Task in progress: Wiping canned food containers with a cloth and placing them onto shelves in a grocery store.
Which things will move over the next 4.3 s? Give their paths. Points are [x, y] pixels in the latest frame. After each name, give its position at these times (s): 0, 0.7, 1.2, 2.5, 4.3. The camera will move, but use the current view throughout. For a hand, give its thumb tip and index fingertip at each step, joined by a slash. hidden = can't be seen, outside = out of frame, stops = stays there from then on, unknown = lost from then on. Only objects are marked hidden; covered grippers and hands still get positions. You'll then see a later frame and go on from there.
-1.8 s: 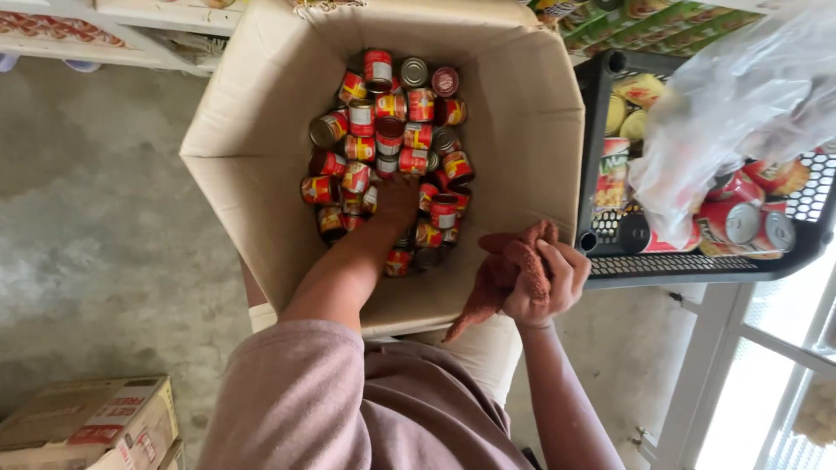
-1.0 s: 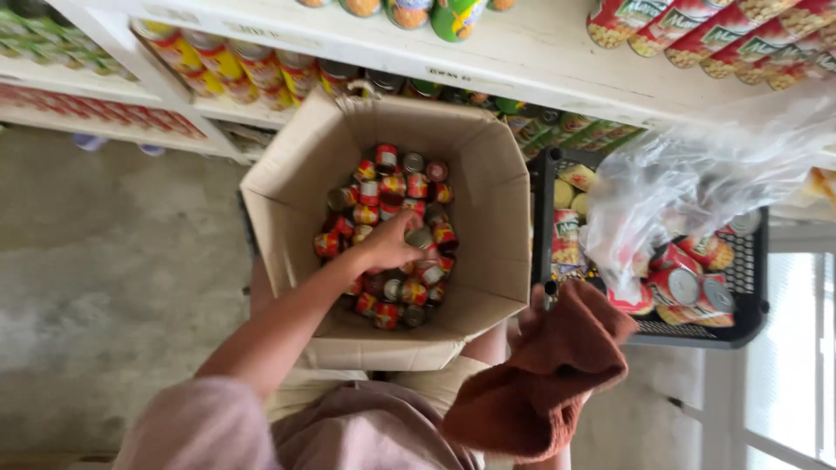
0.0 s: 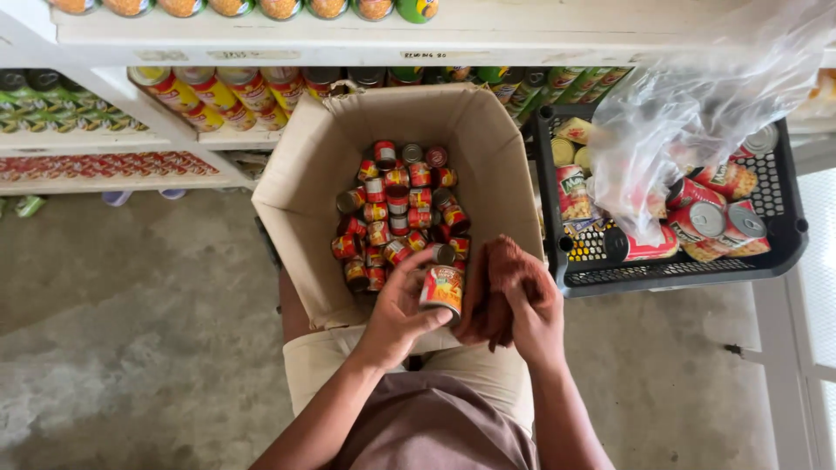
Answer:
reddish-brown cloth: [494, 290] [491, 303] [491, 302] [481, 305] [465, 321]
left hand: [454, 319]/[439, 258] [464, 325]/[446, 262] [459, 320]/[450, 271] [444, 320]/[441, 271] [433, 324]/[433, 266]
right hand: [497, 278]/[489, 289] [480, 295]/[484, 282] [487, 292]/[493, 280] [473, 289]/[479, 263] [472, 305]/[464, 267]

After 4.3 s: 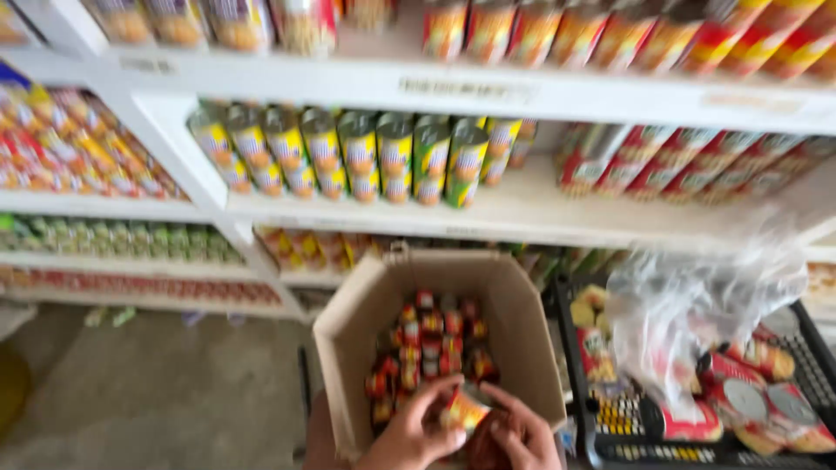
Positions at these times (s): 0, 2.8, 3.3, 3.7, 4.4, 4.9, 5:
reddish-brown cloth: [489, 446] hidden [517, 416] [527, 420] [534, 420] [511, 414] [494, 432]
small red and yellow can: hidden hidden hidden hidden hidden [480, 403] [468, 388]
open cardboard box of cans: [438, 359] [487, 337] [466, 308] [467, 301] stops
left hand: [457, 436]/[458, 381] [459, 446]/[461, 446] [448, 407]/[440, 413] [440, 335]/[441, 337] [448, 370]/[442, 340] [482, 422]/[484, 377] [482, 427]/[487, 388]
right hand: [495, 429]/[486, 390] [528, 419]/[526, 389] [516, 422]/[519, 388] [526, 445]/[532, 399] [536, 428]/[536, 394] [511, 412]/[510, 374] [500, 428]/[506, 381]

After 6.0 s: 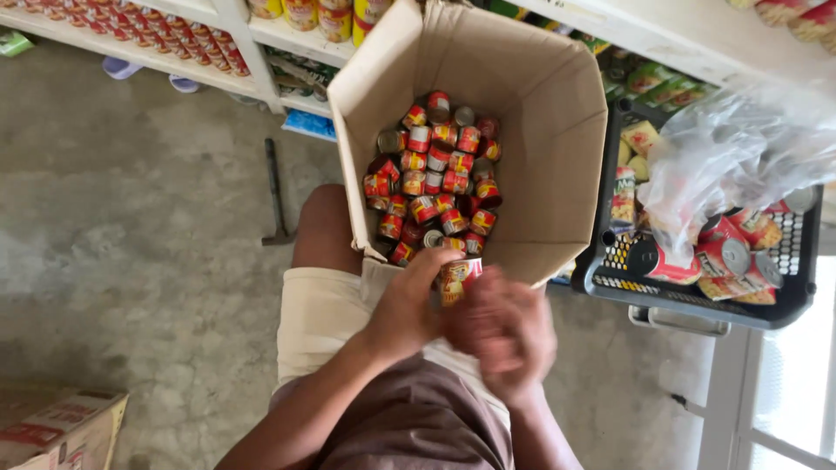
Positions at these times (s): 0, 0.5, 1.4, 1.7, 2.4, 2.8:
reddish-brown cloth: [483, 321] [514, 327] [498, 303] [525, 279] [508, 302] [536, 285]
small red and yellow can: [458, 281] [477, 299] [455, 284] [453, 267] [448, 259] [479, 272]
left hand: [463, 314]/[464, 261] [491, 315]/[498, 274] [483, 292]/[483, 256] [474, 301]/[448, 251] [446, 258]/[428, 243] [474, 263]/[462, 227]
right hand: [474, 323]/[488, 291] [494, 322]/[494, 304] [478, 327]/[483, 302] [517, 290]/[522, 273] [507, 299]/[507, 284] [530, 282]/[537, 272]

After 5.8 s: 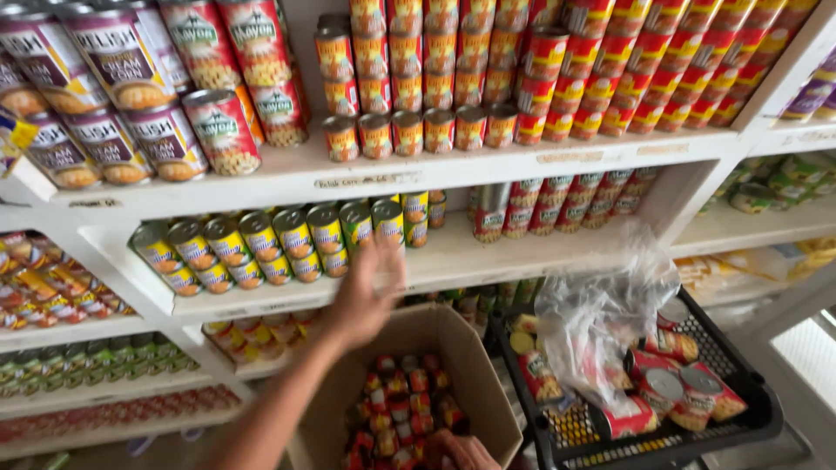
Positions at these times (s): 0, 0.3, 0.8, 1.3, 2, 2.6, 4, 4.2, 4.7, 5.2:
reddish-brown cloth: [444, 453] outside outside outside outside [498, 464] [435, 449] [418, 440] [412, 445] [422, 437]
small red and yellow can: hidden hidden hidden hidden hidden [428, 392] [412, 438] [403, 430] [401, 423] [395, 435]
open cardboard box of cans: [405, 398] [406, 451] [404, 400] [405, 371] [408, 377] [417, 442] stops
left hand: [404, 274]/[399, 247] outside/[426, 458] outside [391, 418]/[389, 393] [398, 430]/[401, 427] [427, 385]/[428, 370] [425, 454]/[408, 415] [419, 450]/[403, 416] [412, 459]/[395, 409] [409, 455]/[390, 413]
right hand: [433, 452]/[428, 448] outside/[433, 460] outside outside outside [505, 421]/[530, 384] [414, 425]/[420, 409] [409, 455]/[416, 429] [401, 465]/[406, 437] [412, 440]/[419, 422]

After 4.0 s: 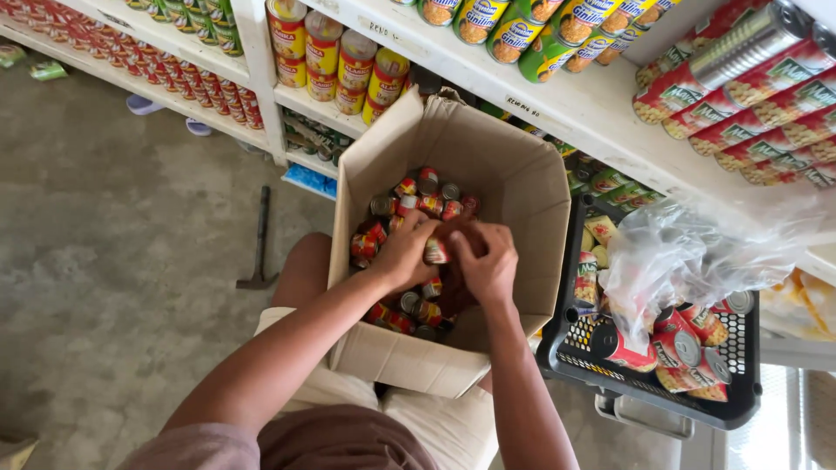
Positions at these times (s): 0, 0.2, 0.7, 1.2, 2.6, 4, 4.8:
reddish-brown cloth: [460, 268] [451, 252] [445, 252] [458, 251] [467, 258] [463, 282] hidden
small red and yellow can: [436, 248] [434, 237] [438, 230] [431, 235] [440, 246] [435, 220] outside
left hand: [439, 267]/[444, 229] [437, 261]/[441, 226] [429, 263]/[442, 215] [431, 258]/[440, 215] [442, 266]/[453, 226] [449, 242]/[431, 208] outside
right hand: [454, 238]/[468, 229] [436, 257]/[455, 242] [426, 260]/[443, 242] [448, 248]/[463, 238] [464, 246]/[479, 236] [456, 258]/[467, 248] [487, 262]/[503, 242]

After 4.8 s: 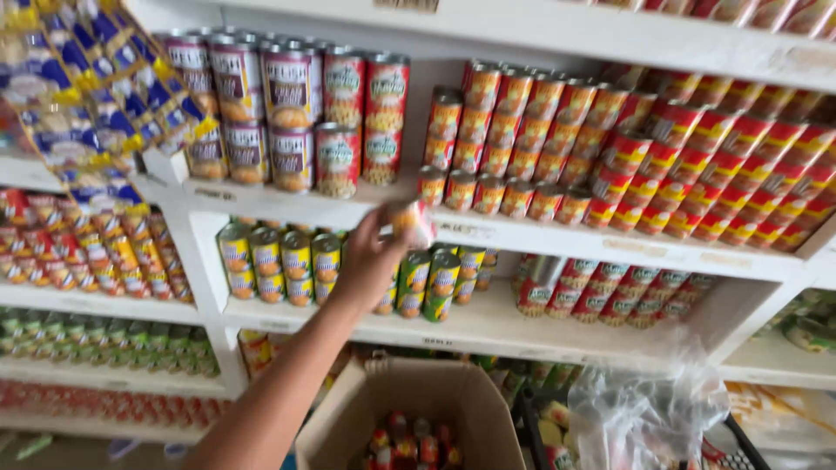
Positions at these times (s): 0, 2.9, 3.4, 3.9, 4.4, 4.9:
small red and yellow can: [411, 225] [417, 94] [427, 93] hidden hidden hidden
open cardboard box of cans: [411, 431] [411, 431] [411, 431] [426, 464] outside outside
left hand: [416, 230]/[401, 205] [408, 106]/[405, 92] [436, 96]/[434, 86] unknown

